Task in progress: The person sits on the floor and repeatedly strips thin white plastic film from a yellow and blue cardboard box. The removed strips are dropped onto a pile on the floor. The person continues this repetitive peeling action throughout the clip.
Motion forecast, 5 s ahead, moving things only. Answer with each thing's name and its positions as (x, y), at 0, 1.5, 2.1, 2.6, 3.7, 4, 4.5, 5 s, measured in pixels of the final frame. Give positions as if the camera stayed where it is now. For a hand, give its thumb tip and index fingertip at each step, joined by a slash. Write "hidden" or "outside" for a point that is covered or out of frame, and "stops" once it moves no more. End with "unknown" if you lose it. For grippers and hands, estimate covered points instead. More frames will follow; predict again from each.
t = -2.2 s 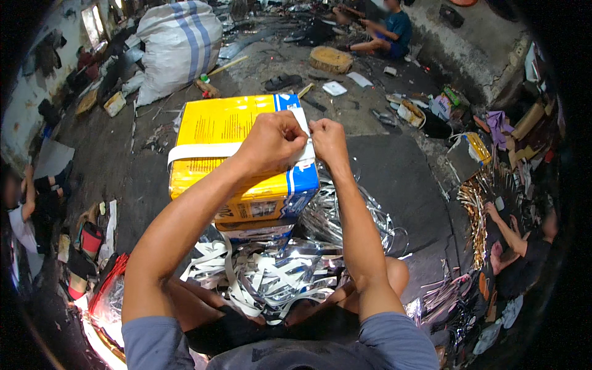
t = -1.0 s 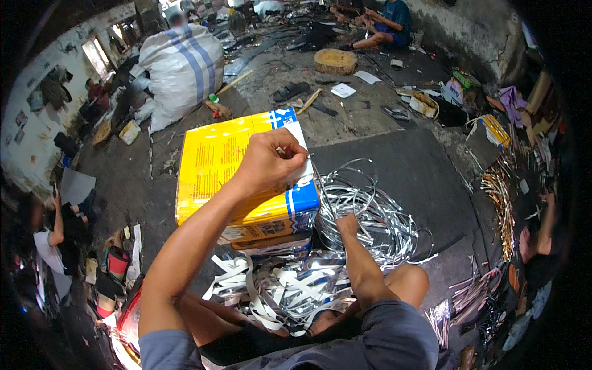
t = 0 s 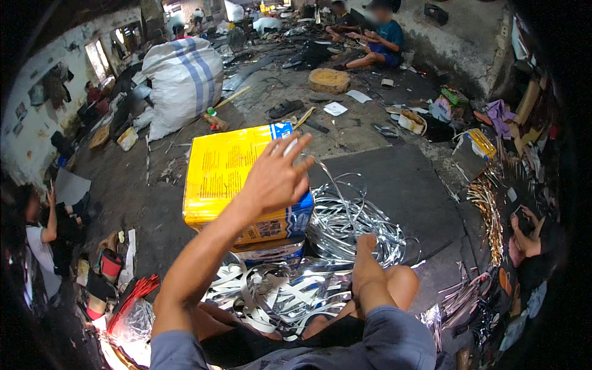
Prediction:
white and silver plastic strip: hidden (232, 239) (201, 177) (205, 175) (201, 175) (204, 175) (202, 178) (204, 180)
left hand: (303, 180)/(315, 162) (205, 264)/(201, 252) (280, 164)/(277, 150) (292, 173)/(288, 170) (292, 174)/(288, 172) (288, 169)/(286, 172) (294, 167)/(292, 165) (303, 163)/(298, 164)
right hand: (366, 235)/(369, 239) (321, 205)/(321, 210) (288, 163)/(289, 151) (299, 171)/(301, 164) (302, 169)/(303, 164) (303, 166)/(307, 164) (305, 157)/(313, 167) (319, 152)/(312, 166)

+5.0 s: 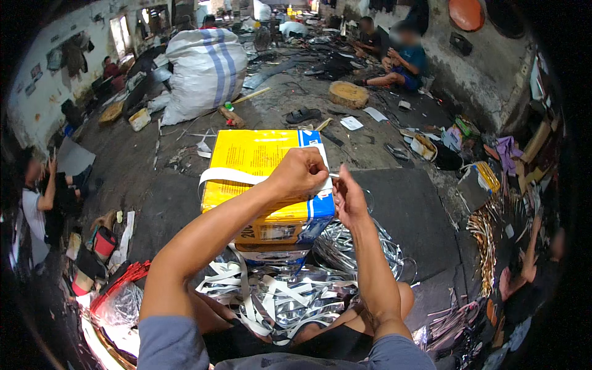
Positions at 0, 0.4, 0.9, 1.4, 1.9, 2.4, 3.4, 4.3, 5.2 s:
white and silver plastic strip: (224, 174) (226, 176) (244, 181) (325, 208) (328, 217) hidden hidden hidden hidden
white and silver plastic strip: hidden hidden hidden hidden hidden hidden (304, 283) (225, 165) (226, 166)
left hand: (326, 173)/(321, 173) (322, 173)/(319, 172) (322, 172)/(319, 170) (321, 174)/(319, 173) (318, 179)/(327, 176) (323, 260)/(328, 251) (312, 296)/(306, 289) (297, 168)/(295, 152) (311, 178)/(308, 174)
right hand: (341, 164)/(332, 177) (328, 158)/(328, 169) (326, 204)/(325, 212) (331, 238)/(335, 241) (335, 246)/(341, 248) (371, 250)/(372, 259) (313, 283)/(311, 276) (308, 172)/(312, 162) (323, 179)/(323, 172)

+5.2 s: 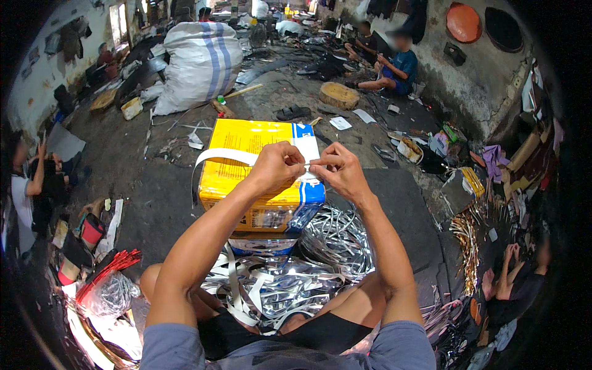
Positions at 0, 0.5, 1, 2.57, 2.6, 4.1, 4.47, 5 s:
white and silver plastic strip: (222, 153) (224, 154) (222, 155) (310, 209) (310, 209) hidden hidden hidden
white and silver plastic strip: hidden hidden hidden hidden hidden (279, 272) (207, 224) (207, 157)
left hand: (303, 169)/(300, 164) (303, 165)/(300, 163) (312, 163)/(309, 160) (310, 170)/(312, 169) (309, 171)/(312, 170) (269, 265)/(253, 258) (150, 181)/(132, 180) (263, 143)/(267, 124)
right hand: (315, 170)/(314, 163) (312, 165)/(321, 157) (320, 155)/(322, 167) (314, 245)/(317, 247) (314, 245)/(317, 247) (266, 280)/(269, 278) (292, 262)/(292, 267) (299, 159)/(304, 153)

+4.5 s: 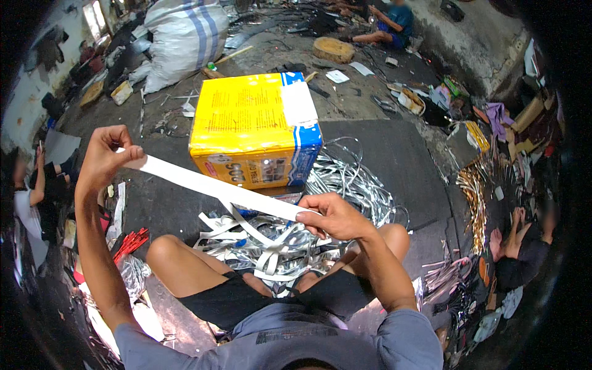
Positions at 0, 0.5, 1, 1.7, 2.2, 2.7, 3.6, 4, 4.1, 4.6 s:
white and silver plastic strip: (204, 184) (199, 119) (208, 118) (212, 115) (213, 116) (213, 120) (230, 130) (315, 153) (314, 154) (317, 165)
left hand: (142, 152)/(124, 155) (255, 96)/(257, 77) (301, 113)/(300, 111) (301, 115)/(299, 112) (297, 110)/(297, 110) (308, 113)/(305, 113) (310, 111)/(308, 110) (310, 113)/(310, 112) (308, 114)/(309, 113) (306, 121)/(313, 119)
right hand: (296, 215)/(297, 222) (294, 108)/(299, 102) (310, 115)/(314, 110) (313, 114)/(315, 108) (313, 108)/(317, 110) (319, 107)/(318, 117) (313, 148)/(314, 150) (318, 184)/(319, 186) (320, 187)/(322, 189) (332, 198)/(331, 201)

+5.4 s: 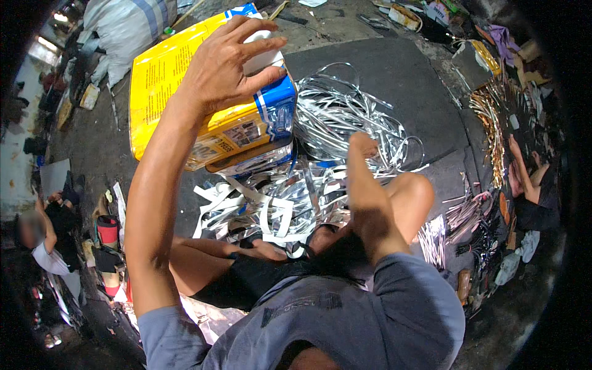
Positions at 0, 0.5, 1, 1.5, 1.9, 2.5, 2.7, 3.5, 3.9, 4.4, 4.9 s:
white and silver plastic strip: hidden hidden (279, 201) (150, 105) (147, 98) (151, 95) (151, 96) (155, 92) (156, 94) (158, 97) (158, 99)
left hand: (279, 67)/(279, 42) (295, 205)/(308, 180) (273, 227)/(267, 196) (99, 139)/(100, 144) (203, 55)/(193, 31) (259, 55)/(255, 51) (261, 56)/(257, 53) (258, 51)/(256, 53) (260, 47)/(255, 47) (273, 44)/(271, 45) (270, 47)/(267, 45)
right hand: (361, 134)/(369, 143) (287, 208)/(290, 201) (275, 197)/(275, 179) (273, 55)/(277, 60) (248, 48)/(252, 36) (274, 53)/(274, 43) (277, 53)/(276, 44) (276, 46)/(278, 40) (277, 35)/(287, 44) (289, 38)/(290, 50) (277, 27)/(283, 39)

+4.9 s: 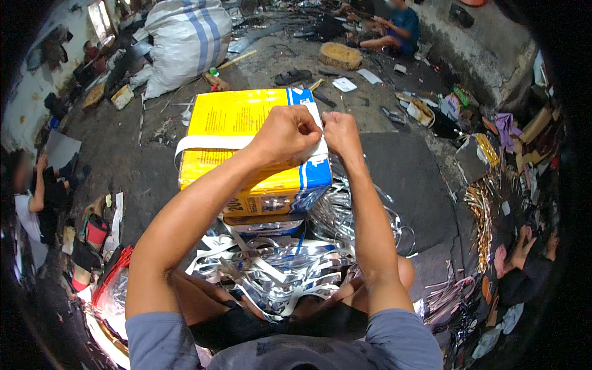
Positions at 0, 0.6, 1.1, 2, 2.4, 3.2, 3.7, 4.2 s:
white and silver plastic strip: (205, 142) (221, 149) (314, 160) (334, 190) hidden hidden hidden hidden
white and silver plastic strip: hidden hidden hidden hidden hidden (274, 258) (253, 221) (208, 136)
left hand: (315, 135)/(312, 132) (311, 134)/(312, 133) (311, 135)/(310, 133) (316, 152)/(326, 143) (321, 152)/(326, 141) (286, 272)/(286, 249) (213, 234)/(211, 236) (185, 118)/(184, 100)
right hand: (321, 115)/(321, 126) (315, 156)/(315, 161) (320, 183)/(319, 186) (360, 220)/(362, 225) (321, 229)/(323, 224) (283, 262)/(285, 257) (319, 211)/(325, 206) (302, 132)/(306, 129)

